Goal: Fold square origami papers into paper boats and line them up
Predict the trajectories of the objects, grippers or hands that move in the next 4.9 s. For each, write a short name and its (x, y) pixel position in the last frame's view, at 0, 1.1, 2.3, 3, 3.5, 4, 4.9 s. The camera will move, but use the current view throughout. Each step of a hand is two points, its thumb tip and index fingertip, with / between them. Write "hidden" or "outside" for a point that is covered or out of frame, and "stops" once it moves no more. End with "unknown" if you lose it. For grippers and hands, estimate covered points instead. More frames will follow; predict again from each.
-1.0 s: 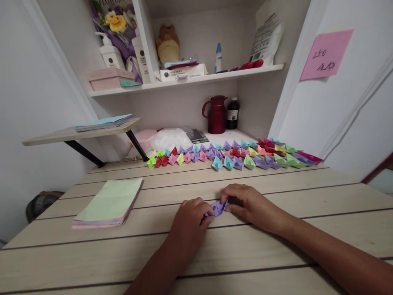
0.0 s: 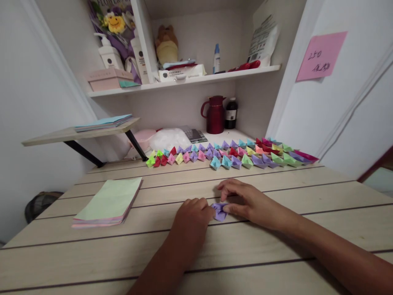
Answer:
purple paper boat: (219, 211) (223, 215) hidden (221, 201) (221, 201) (221, 208) (227, 214)
left hand: (210, 217)/(212, 225) (214, 219)/(215, 226) (220, 219)/(221, 222) (209, 227)/(217, 206) (211, 223)/(216, 203) (211, 220)/(219, 203) (215, 219)/(222, 221)
right hand: (227, 209)/(223, 205) (226, 212)/(220, 214) (216, 211)/(218, 214) (228, 200)/(215, 199) (227, 188)/(220, 185) (226, 198)/(217, 195) (225, 201)/(221, 206)

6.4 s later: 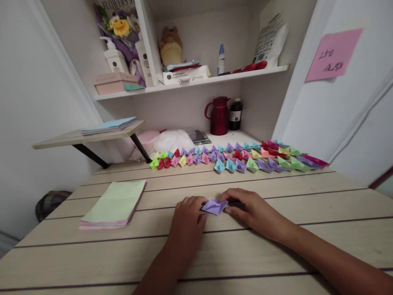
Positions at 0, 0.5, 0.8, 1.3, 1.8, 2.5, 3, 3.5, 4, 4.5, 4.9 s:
purple paper boat: (214, 207) (218, 210) (218, 210) (216, 210) (216, 208) (218, 210) (220, 213) (220, 212) (218, 210) (217, 209) (199, 191)
left hand: (202, 216)/(209, 205) (207, 216)/(212, 215) (206, 216)/(212, 216) (208, 217)/(214, 218) (210, 217)/(213, 218) (209, 218)/(213, 216) (209, 229)/(216, 216) (209, 227)/(215, 224) (210, 232)/(215, 220) (209, 221)/(214, 226) (194, 200)/(197, 205)
right hand: (229, 209)/(222, 206) (230, 211)/(223, 207) (230, 214)/(225, 212) (226, 213)/(219, 213) (222, 210)/(224, 212) (229, 212)/(224, 207) (234, 200)/(225, 190) (234, 200)/(225, 194) (232, 200)/(226, 197) (229, 198)/(224, 199) (224, 203)/(232, 214)

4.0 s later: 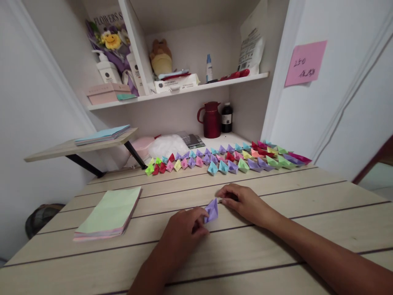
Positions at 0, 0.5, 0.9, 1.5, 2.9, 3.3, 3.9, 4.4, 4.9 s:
purple paper boat: (212, 211) (211, 210) (194, 194) (196, 169) (202, 170) stops
left hand: (205, 233)/(209, 222) (204, 223)/(209, 227) (189, 204)/(193, 208) (197, 175)/(197, 179) (204, 176)/(203, 179) (205, 176)/(203, 176) (199, 176)/(198, 184) (202, 177)/(201, 185) (202, 178)/(203, 184)
right hand: (225, 201)/(219, 199) (223, 199)/(218, 200) (218, 204)/(226, 215) (217, 204)/(226, 213) (217, 205)/(230, 211) stops

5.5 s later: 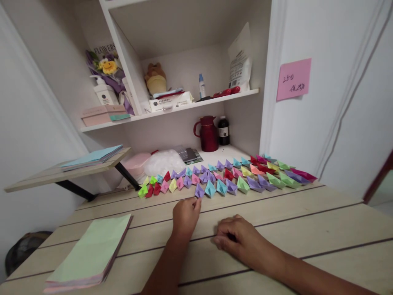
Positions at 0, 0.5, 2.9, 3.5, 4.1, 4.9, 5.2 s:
light green origami sheet: (94, 247) (94, 247) (101, 240) (159, 231) (221, 272) (208, 259) (199, 260)
left hand: (199, 200)/(199, 212) (200, 216)/(200, 231) (96, 270)/(107, 248) (147, 216)/(154, 213) (181, 229)/(195, 221) (190, 237)/(195, 226) (188, 237)/(198, 229)
right hand: (215, 240)/(226, 251) (216, 241)/(225, 252) (215, 243)/(227, 244) (219, 230)/(211, 215) (224, 241)/(216, 207) (230, 220)/(222, 209) (211, 264)/(204, 230)

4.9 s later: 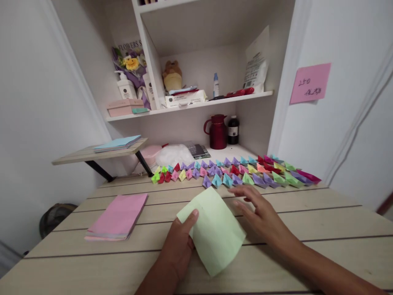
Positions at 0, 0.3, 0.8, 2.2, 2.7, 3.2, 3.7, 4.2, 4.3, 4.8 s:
light green origami sheet: (213, 229) (205, 229) (214, 231) (209, 264) (215, 235) (217, 237) (212, 238) (215, 236) (214, 237) (216, 233)
left hand: (200, 210)/(204, 206) (199, 210)/(206, 207) (200, 209)/(201, 201) (214, 234)/(205, 204) (207, 236)/(215, 233) (203, 242)/(220, 248) (199, 241)/(216, 235) (199, 246)/(219, 253) (200, 247)/(220, 254) (222, 258)/(220, 247)
right hand: (235, 201)/(227, 194) (216, 232)/(211, 209) (219, 219)/(219, 226) (228, 233)/(225, 238) (239, 241)/(230, 243) (232, 236)/(225, 233) (220, 228)/(227, 229) (225, 218)/(233, 225) (221, 227)/(231, 228) (221, 227)/(231, 230)

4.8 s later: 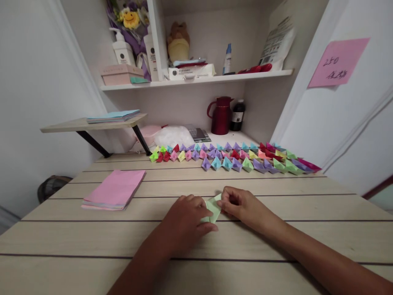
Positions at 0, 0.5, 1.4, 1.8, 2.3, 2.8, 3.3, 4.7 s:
light green origami sheet: (212, 209) (216, 205) (215, 209) (246, 228) (253, 229) (232, 211) (224, 211) (221, 205)
left hand: (217, 230)/(215, 221) (224, 234)/(216, 209) (206, 193)/(207, 195) (204, 194)/(206, 205) (235, 253)/(244, 236) (220, 232)/(223, 226) (212, 228)/(220, 229) (217, 229)/(224, 219)
right hand: (218, 204)/(228, 207) (220, 198)/(217, 189) (220, 193)/(208, 195) (225, 207)/(239, 214) (231, 204)/(239, 215) (247, 213)/(227, 193) (240, 214)/(230, 216) (243, 180)/(242, 182)

